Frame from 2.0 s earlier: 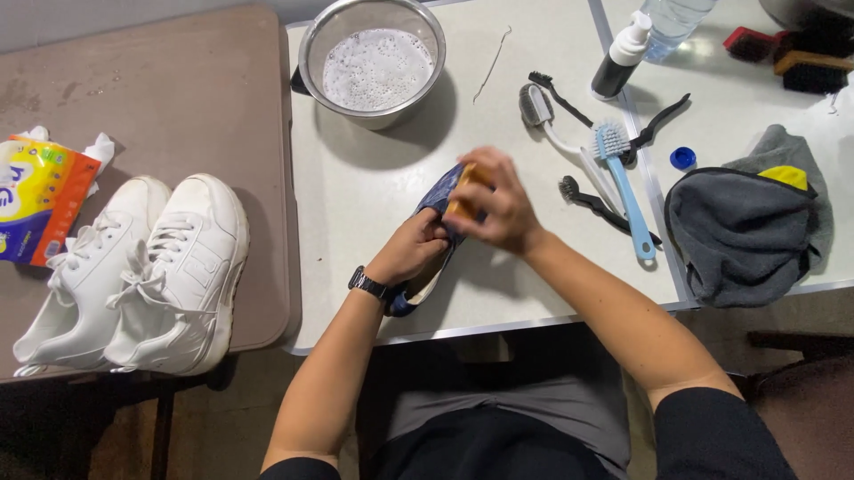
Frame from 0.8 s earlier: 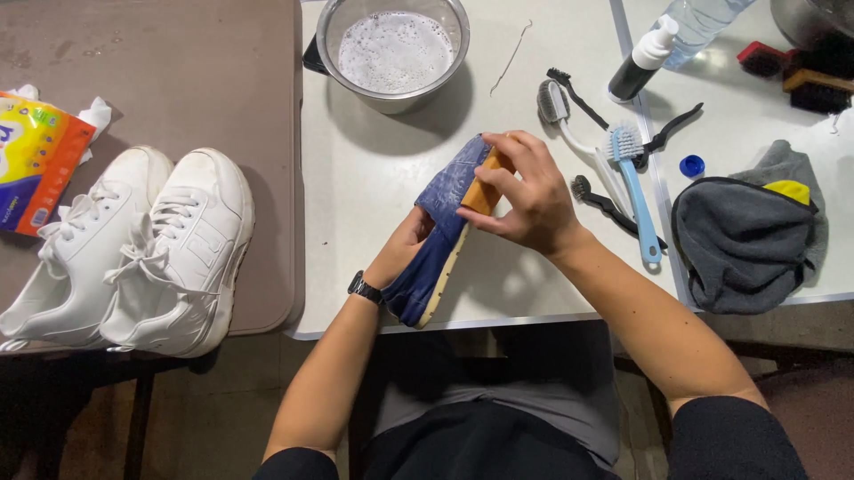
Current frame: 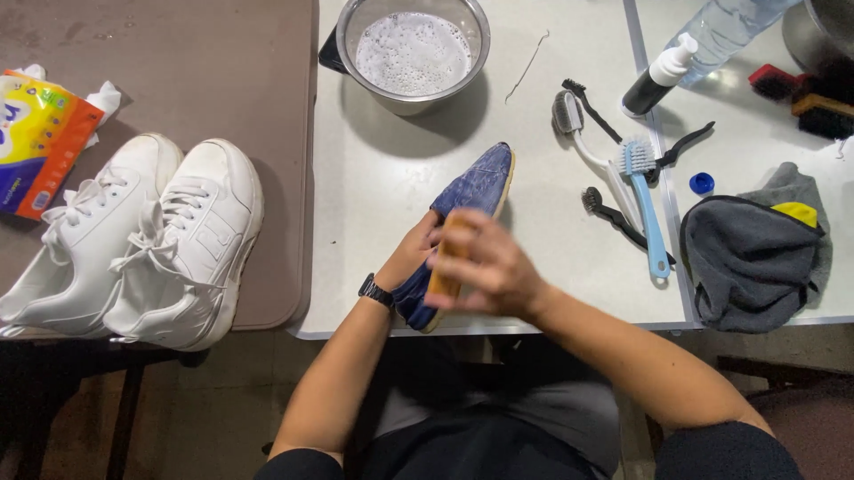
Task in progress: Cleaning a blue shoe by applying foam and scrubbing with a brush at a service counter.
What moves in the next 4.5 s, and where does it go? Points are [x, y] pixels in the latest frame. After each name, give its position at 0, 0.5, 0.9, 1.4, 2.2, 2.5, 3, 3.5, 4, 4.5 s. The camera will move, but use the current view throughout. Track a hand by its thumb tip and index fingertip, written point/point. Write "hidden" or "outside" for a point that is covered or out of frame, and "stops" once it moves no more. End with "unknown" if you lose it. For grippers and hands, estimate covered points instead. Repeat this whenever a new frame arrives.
blue canvas slip-on shoe: [460, 213] [460, 220] [456, 219] [458, 225] [456, 235] [460, 238] [453, 251] [449, 274] [457, 248] [460, 240]
wooden scrub brush: [451, 261] [439, 292] [442, 296] [445, 303] [505, 191] [520, 156] [475, 212] [451, 224] [468, 172] [471, 152]
left hand: [445, 245]/[447, 216] [437, 247]/[442, 215] [434, 252]/[440, 214] [442, 250]/[445, 207] [463, 250]/[462, 196] [461, 251]/[462, 201] [458, 256]/[463, 192] [464, 251]/[466, 197] [469, 257]/[468, 203] [469, 249]/[469, 202]
right hand: [423, 300]/[429, 267] [406, 332]/[414, 295] [415, 337]/[421, 299] [409, 343]/[419, 309] [472, 210]/[492, 183] [492, 178]/[510, 152] [450, 242]/[458, 212] [428, 252]/[445, 221] [447, 191]/[467, 168] [451, 171]/[474, 156]

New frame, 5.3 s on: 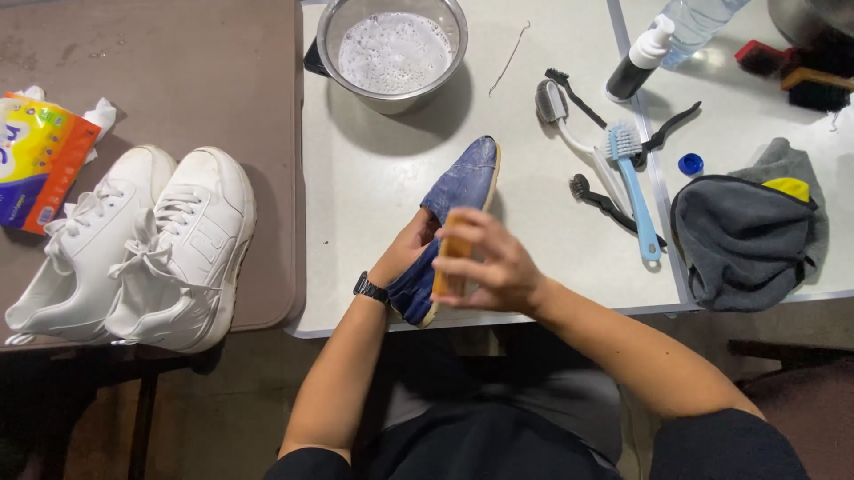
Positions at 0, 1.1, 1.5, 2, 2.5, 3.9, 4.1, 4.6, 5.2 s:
blue canvas slip-on shoe: [451, 213] [456, 217] [459, 221] [467, 220] [458, 226] [457, 220] [457, 227] [466, 225] [459, 187]
wooden scrub brush: [454, 256] [433, 298] [439, 300] [448, 286] [480, 250] [461, 272] [439, 320] [477, 268] [479, 217]
left hand: [441, 237]/[446, 195] [440, 252]/[441, 210] [456, 245]/[448, 200] [469, 247]/[455, 199] [476, 245]/[462, 223] [474, 255]/[454, 226] [477, 253]/[454, 227] [468, 279]/[476, 260] [451, 275]/[454, 256]
right hand: [429, 298]/[431, 266] [398, 332]/[408, 302] [408, 336]/[417, 307] [417, 315]/[436, 288] [450, 267]/[469, 243] [434, 298]/[451, 268] [412, 356]/[418, 331] [448, 296]/[460, 267] [452, 241]/[468, 213]

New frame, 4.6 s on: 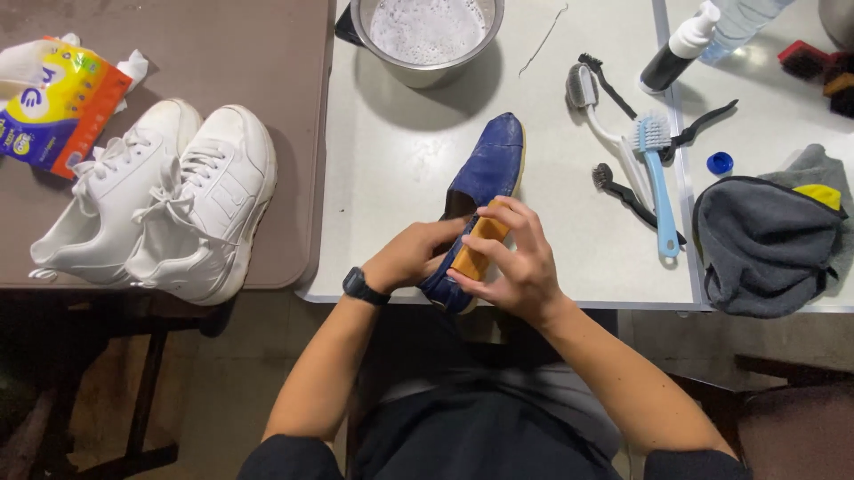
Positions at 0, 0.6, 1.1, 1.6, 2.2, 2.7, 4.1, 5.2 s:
blue canvas slip-on shoe: [475, 200] [471, 163] [464, 150] [466, 159] [462, 150] [464, 138] [466, 150] [474, 163]
wooden scrub brush: [482, 243] [489, 191] [476, 176] [451, 221] [462, 186] [463, 197] [453, 209] [482, 171]
left hand: [471, 254]/[481, 237] [455, 252]/[460, 233] [452, 249]/[457, 215] [455, 242]/[462, 215] [454, 243]/[458, 217] [447, 237]/[450, 217] [454, 244]/[455, 216] [453, 240]/[454, 224]
right hand: [450, 269]/[465, 239] [459, 215]/[477, 186] [448, 194]/[461, 168] [428, 260]/[431, 232] [436, 217]/[451, 186] [438, 231]/[445, 197] [426, 249]/[432, 219] [456, 190]/[471, 159]

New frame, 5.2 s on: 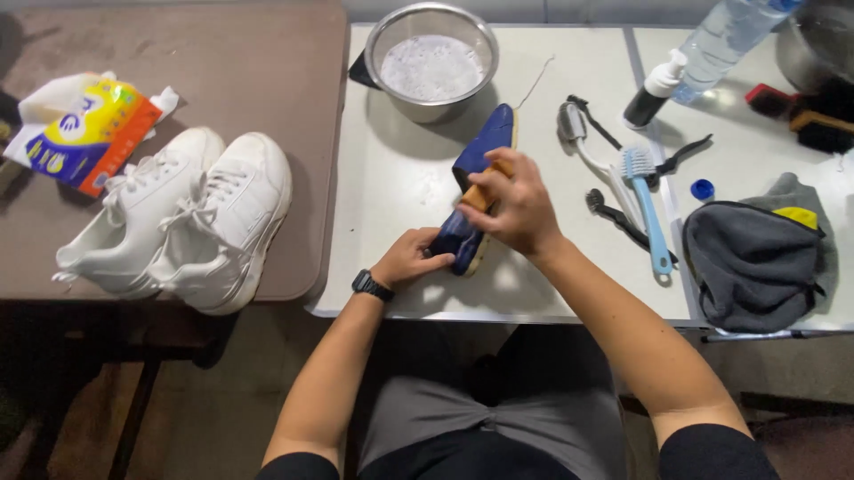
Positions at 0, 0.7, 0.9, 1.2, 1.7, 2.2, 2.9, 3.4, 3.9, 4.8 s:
blue canvas slip-on shoe: [476, 184] [480, 173] [477, 185] [480, 187] [478, 183] [474, 190] [479, 223] [484, 226] [481, 238] [478, 238]
wooden scrub brush: [484, 188] [455, 223] [486, 178] [497, 185] [469, 245] [499, 164] [509, 202] [510, 217] [513, 202] [580, 214]
left hand: [457, 256]/[458, 241] [454, 264]/[453, 252] [457, 261]/[455, 246] [459, 258]/[461, 237] [449, 257]/[458, 231] [451, 253]/[457, 226] [450, 288]/[462, 264] [443, 282]/[454, 272] [443, 286]/[453, 281] [423, 298]/[448, 277]
right hand: [460, 207]/[474, 178] [431, 249]/[443, 218] [460, 195]/[479, 173] [472, 200]/[486, 177] [453, 272]/[454, 246] [473, 181]/[492, 159] [485, 218]/[498, 194] [480, 236]/[493, 211] [491, 220]/[502, 196] [559, 213]/[581, 197]

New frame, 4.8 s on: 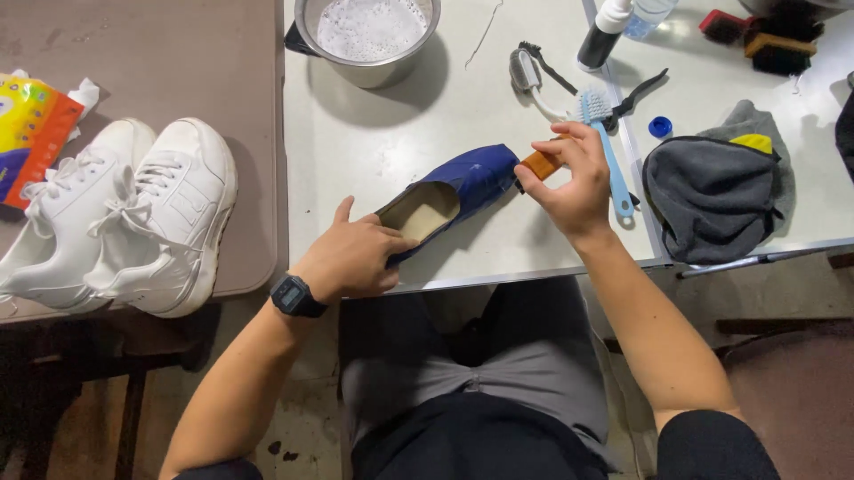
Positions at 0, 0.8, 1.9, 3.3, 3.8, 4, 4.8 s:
wooden scrub brush: [538, 165] [472, 201] [373, 9] hidden [473, 139] [497, 129] [501, 145]
left hand: [388, 272]/[413, 247] [464, 259]/[451, 225] [455, 225]/[453, 199] [455, 224]/[435, 202] [454, 223]/[450, 197] [454, 229]/[451, 201] [431, 231]/[444, 186]
right hand: [516, 167]/[537, 147] [443, 221]/[455, 193] [353, 6]/[367, 4] unknown

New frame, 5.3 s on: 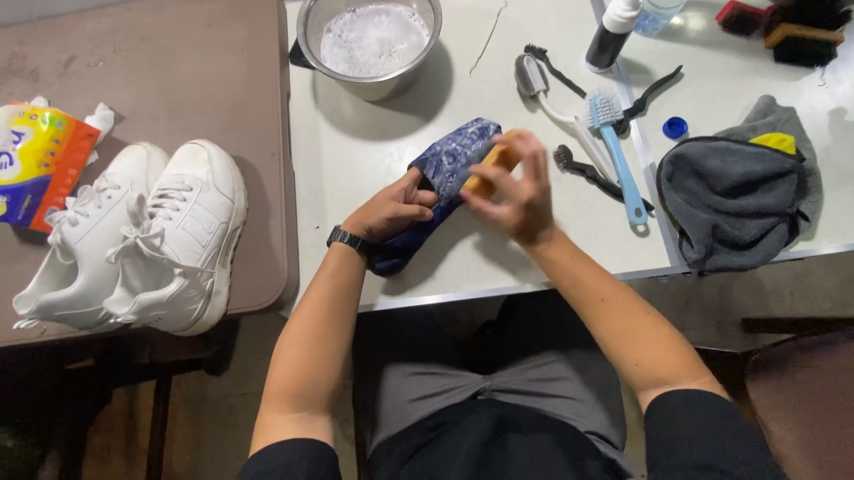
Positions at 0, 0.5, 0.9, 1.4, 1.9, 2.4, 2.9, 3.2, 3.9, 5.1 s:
blue canvas slip-on shoe: [438, 191] [435, 188] [425, 185] [437, 181] [439, 182] [440, 182] [438, 184] [438, 181] [438, 191] [431, 220]
wooden scrub brush: [491, 171] [452, 206] [439, 209] [413, 255] [410, 256] [453, 210] [433, 242] [440, 217] [474, 176] [442, 158]
left hand: [425, 220]/[431, 176] [423, 219]/[433, 168] [404, 200]/[411, 160] [421, 174]/[433, 161] [411, 162]/[445, 174] [413, 167]/[437, 162] [402, 163]/[437, 164] [402, 162]/[435, 166] [405, 163]/[439, 170] [416, 165]/[454, 165]
right hand: [456, 198]/[466, 179] [436, 226]/[438, 206] [410, 237]/[417, 215] [393, 275]/[397, 256] [392, 266]/[399, 245] [418, 235]/[429, 217] [401, 269]/[407, 246] [402, 253]/[408, 232] [441, 193]/[454, 174] [426, 174]/[428, 148]

